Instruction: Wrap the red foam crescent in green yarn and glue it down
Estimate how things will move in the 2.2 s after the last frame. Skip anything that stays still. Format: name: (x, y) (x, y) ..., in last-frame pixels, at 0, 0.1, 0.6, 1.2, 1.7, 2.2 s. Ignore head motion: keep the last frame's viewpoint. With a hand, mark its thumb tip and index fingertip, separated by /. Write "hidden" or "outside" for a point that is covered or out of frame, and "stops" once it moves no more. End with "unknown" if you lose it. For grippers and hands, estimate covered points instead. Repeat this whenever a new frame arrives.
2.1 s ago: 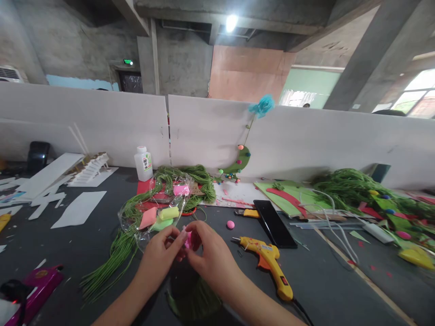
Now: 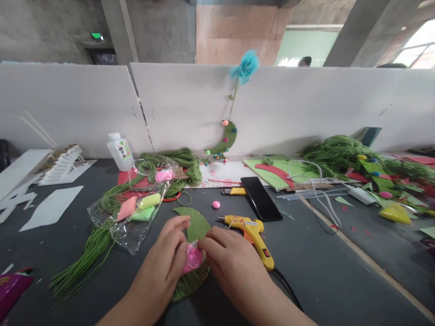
pink clay in a clear plastic packet: (192, 257) (193, 268) (191, 259) (187, 252) (190, 268) (186, 273)
left hand: (185, 243)/(191, 253) (188, 245)/(197, 244) (199, 260)/(202, 257) (183, 254)/(190, 227) (190, 262)/(201, 241) (184, 266)/(198, 256)
right hand: (206, 249)/(201, 259) (206, 249)/(197, 259) (200, 249)/(193, 254) (191, 260)/(184, 252) (200, 279)/(198, 272) (193, 284)/(192, 281)

